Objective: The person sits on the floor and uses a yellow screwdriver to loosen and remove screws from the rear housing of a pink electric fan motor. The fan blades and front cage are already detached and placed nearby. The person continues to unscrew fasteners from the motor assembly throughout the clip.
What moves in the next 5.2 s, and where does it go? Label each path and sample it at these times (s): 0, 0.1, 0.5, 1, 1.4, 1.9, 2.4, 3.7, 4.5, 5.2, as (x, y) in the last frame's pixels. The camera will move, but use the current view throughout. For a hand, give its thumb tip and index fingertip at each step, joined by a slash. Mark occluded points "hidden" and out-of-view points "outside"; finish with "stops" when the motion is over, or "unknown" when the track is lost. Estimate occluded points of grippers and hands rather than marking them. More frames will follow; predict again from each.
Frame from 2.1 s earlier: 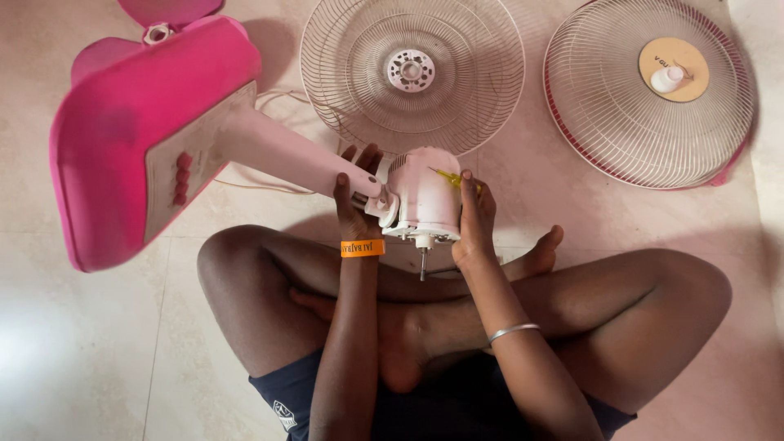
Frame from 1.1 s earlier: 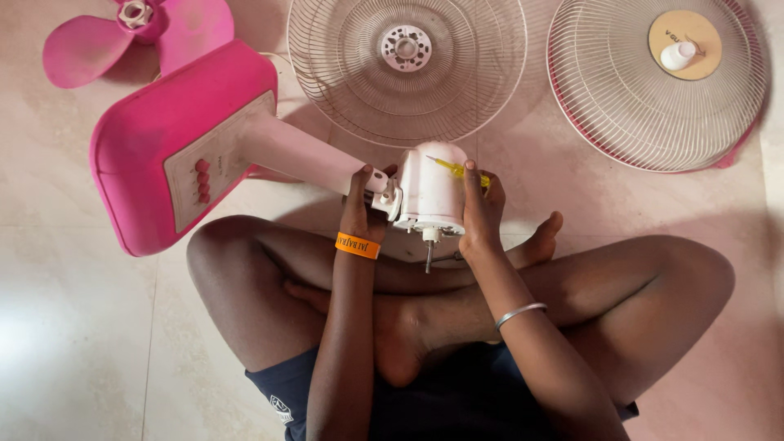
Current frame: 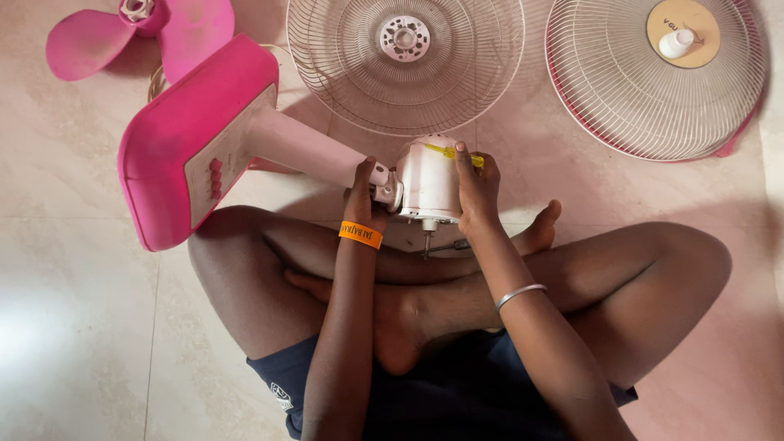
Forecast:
yellow screwdriver: (453, 153) (453, 153) (458, 148) (461, 154) (504, 153) (468, 240) (463, 232) (476, 260) (467, 253) (478, 242)
left hand: (369, 160)/(379, 166) (374, 159)/(381, 169) (407, 178)/(398, 181) (410, 183)/(415, 183) (410, 179)/(423, 177) (409, 179)/(425, 179) (409, 178)/(425, 178) (410, 182)/(413, 181) (403, 185)/(419, 186) (401, 183)/(419, 185)
right hand: (460, 143)/(461, 156) (458, 143)/(460, 156) (463, 141)/(462, 149) (479, 153)/(461, 161) (521, 152)/(516, 153) (451, 219)/(461, 213) (447, 215)/(459, 212) (480, 260)/(485, 242) (466, 268)/(477, 265) (484, 255)/(491, 252)

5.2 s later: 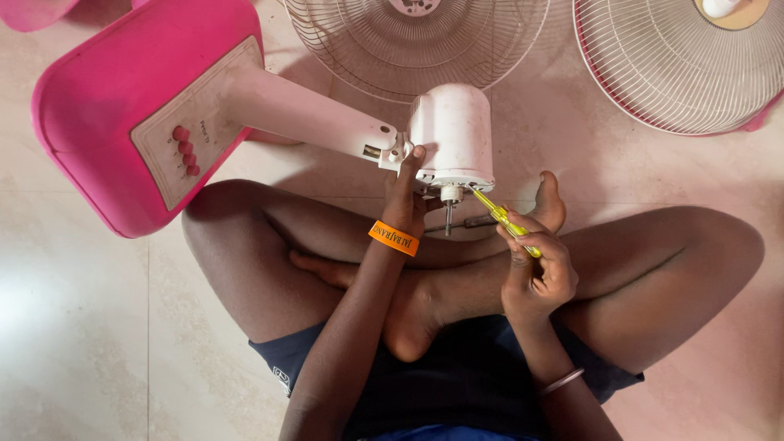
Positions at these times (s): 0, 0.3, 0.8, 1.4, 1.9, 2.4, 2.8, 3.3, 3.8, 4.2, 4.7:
pink and white table fan body: (279, 108) (281, 107) (282, 107) (285, 107) (282, 105) (285, 106) (289, 95) (292, 94) stops
yellow screwdriver: (506, 220) (502, 222) (512, 216) (516, 205) (521, 197) (505, 232) (493, 233) (491, 229) (491, 227) (492, 224) (491, 214)
right hand: (513, 235)/(521, 233) (508, 236)/(514, 236) (520, 227)/(527, 225) (537, 206)/(536, 202) (537, 203)/(550, 197) (498, 241)/(526, 247) (488, 240)/(510, 256) (485, 232)/(505, 248) (486, 229)/(505, 245) (485, 227)/(504, 240) (489, 234)/(487, 224)

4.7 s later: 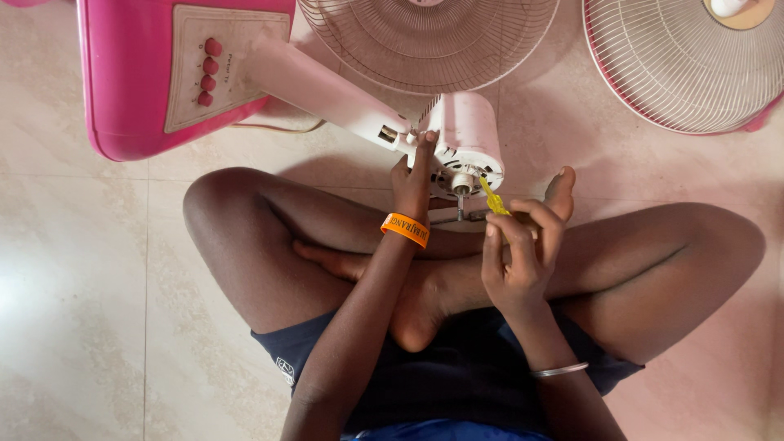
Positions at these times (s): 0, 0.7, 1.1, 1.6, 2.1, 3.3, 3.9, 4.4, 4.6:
pink and white table fan body: (298, 78) (299, 80) (298, 81) (295, 86) (286, 93) (283, 86) stops
yellow screwdriver: (496, 206) (475, 215) (480, 217) (491, 234) (511, 235) (503, 229) (476, 219) stops
left hand: (428, 135)/(431, 135) (428, 135)/(433, 136) (428, 135)/(428, 135) (428, 140)/(432, 149) (415, 150)/(431, 143) (402, 154)/(419, 116) stops
right hand: (494, 226)/(493, 215) (473, 241)/(467, 239) (476, 247)/(478, 232) (490, 239)/(501, 226) (512, 202)/(503, 202) (497, 195)/(487, 185) (483, 215)/(462, 205) (478, 220)/(461, 210) (486, 219)/(469, 206)

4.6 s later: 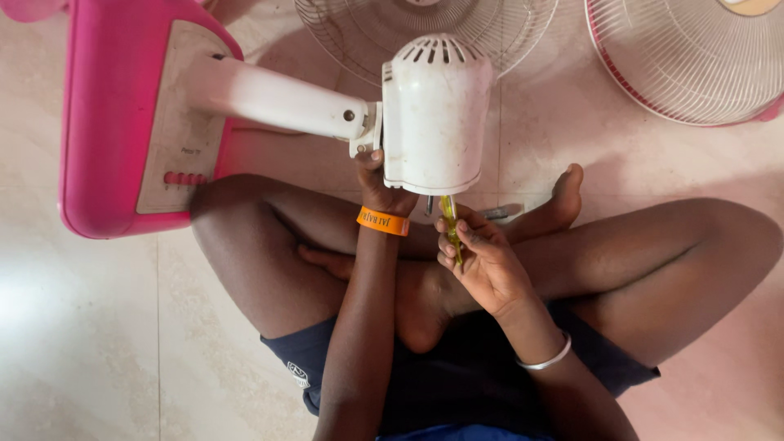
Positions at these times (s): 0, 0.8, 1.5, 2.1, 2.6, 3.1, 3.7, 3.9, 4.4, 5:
pink and white table fan body: (260, 93) (253, 97) (253, 116) (255, 111) (256, 110) (257, 112) (257, 109) (258, 108) (261, 111) (264, 110)
yellow screwdriver: (452, 225) (479, 206) (485, 194) (486, 203) (469, 210) (469, 212) (464, 212) (457, 213) (467, 210) (459, 211)
left hand: (380, 154)/(400, 114) (393, 134)/(411, 128) (388, 138)/(409, 138) (394, 141)/(412, 151) (395, 140)/(411, 150) (395, 142)/(407, 147) (397, 139)/(410, 146) stops
right hand: (465, 223)/(449, 209) (458, 191)/(471, 196) (479, 190)/(481, 175) (482, 202)/(490, 191) (460, 218)/(472, 202) (460, 215)/(469, 203) (452, 217)/(458, 202) (451, 223)/(453, 213) (464, 221)/(466, 222) (454, 225)/(445, 219)

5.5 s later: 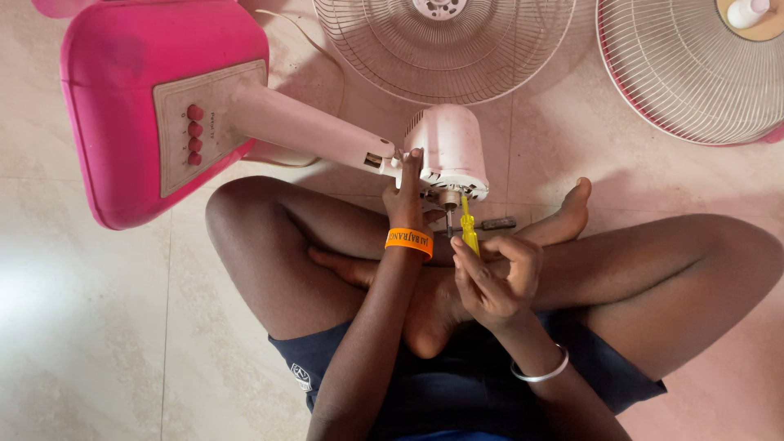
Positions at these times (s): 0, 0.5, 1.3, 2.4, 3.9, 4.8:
yellow screwdriver: (469, 230) (475, 226) (472, 224) (502, 215) (473, 210) (480, 220)
right hand: (457, 254)/(456, 241) (476, 253)/(463, 251) (478, 246)/(468, 241) (516, 226)/(522, 219) (486, 227)/(479, 233) (480, 236)/(491, 233)

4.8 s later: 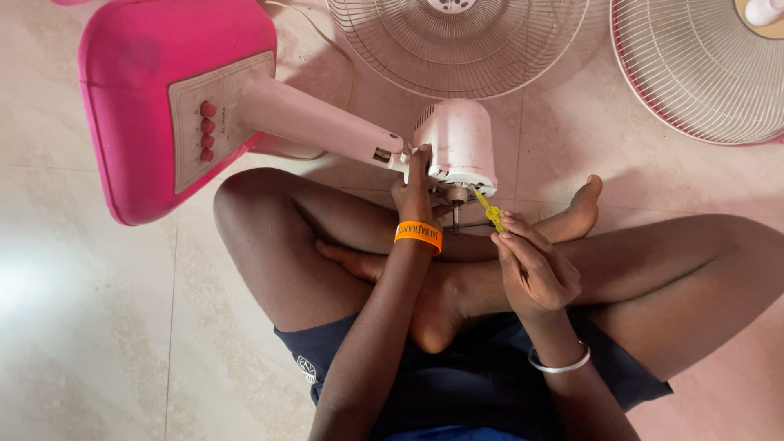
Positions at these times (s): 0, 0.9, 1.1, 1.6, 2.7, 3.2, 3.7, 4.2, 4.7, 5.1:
pink and white table fan body: (293, 116) (296, 116) (290, 124) (285, 125) (294, 97) (290, 100) (286, 111) stops
yellow screwdriver: (495, 217) (523, 215) (552, 207) (518, 228) (557, 235) (450, 263) (451, 255) (478, 233) (471, 224) (499, 204)
left hand: (422, 147)/(430, 158) (424, 153)/(434, 157) (414, 151)/(429, 156) (386, 163)/(409, 133) (391, 155)/(416, 128) (397, 147)/(421, 128) (396, 144)/(420, 135) (403, 139)/(419, 136) stops
right hand: (494, 232)/(506, 229) (510, 214)/(537, 188) (565, 200)/(586, 176) (527, 217)/(533, 181) (539, 238)/(575, 224) (453, 266)/(440, 252) (453, 257)/(445, 245) (465, 239)/(466, 228) (453, 230)/(456, 220) (479, 205)/(486, 203)

